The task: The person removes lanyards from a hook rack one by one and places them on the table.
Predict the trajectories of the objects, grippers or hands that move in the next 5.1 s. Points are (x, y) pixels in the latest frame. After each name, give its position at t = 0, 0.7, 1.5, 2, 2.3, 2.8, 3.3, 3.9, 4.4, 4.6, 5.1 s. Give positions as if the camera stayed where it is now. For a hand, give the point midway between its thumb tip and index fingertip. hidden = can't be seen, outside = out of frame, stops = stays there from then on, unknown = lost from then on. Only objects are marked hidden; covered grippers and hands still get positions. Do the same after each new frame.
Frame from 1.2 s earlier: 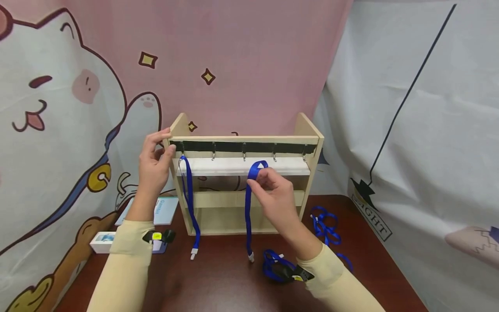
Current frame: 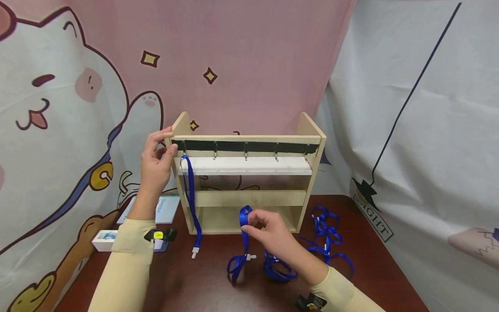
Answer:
blue lanyard with white clip: (245, 249) (250, 264) (243, 262) (240, 268) (238, 270) (229, 269) stops
right hand: (249, 229) (256, 232) (248, 242) (245, 254) (244, 256) (233, 240) (202, 197) (190, 190) (185, 189) (186, 191) (189, 191)

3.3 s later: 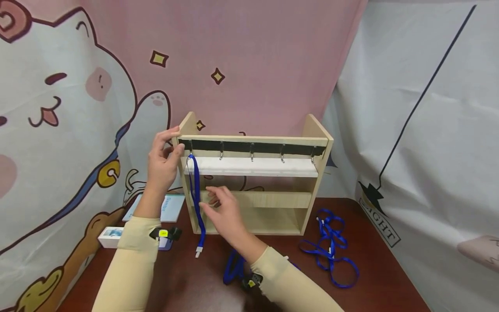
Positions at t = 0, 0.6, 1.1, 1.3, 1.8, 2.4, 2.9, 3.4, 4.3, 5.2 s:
blue lanyard with white clip: (196, 205) (193, 200) (191, 200) (191, 201) (193, 204) (194, 211) (207, 210) (197, 222) (209, 261) (203, 265)
right hand: (207, 197) (196, 189) (190, 188) (191, 190) (194, 190) (199, 185) (212, 181) (204, 197) (219, 230) (201, 244)

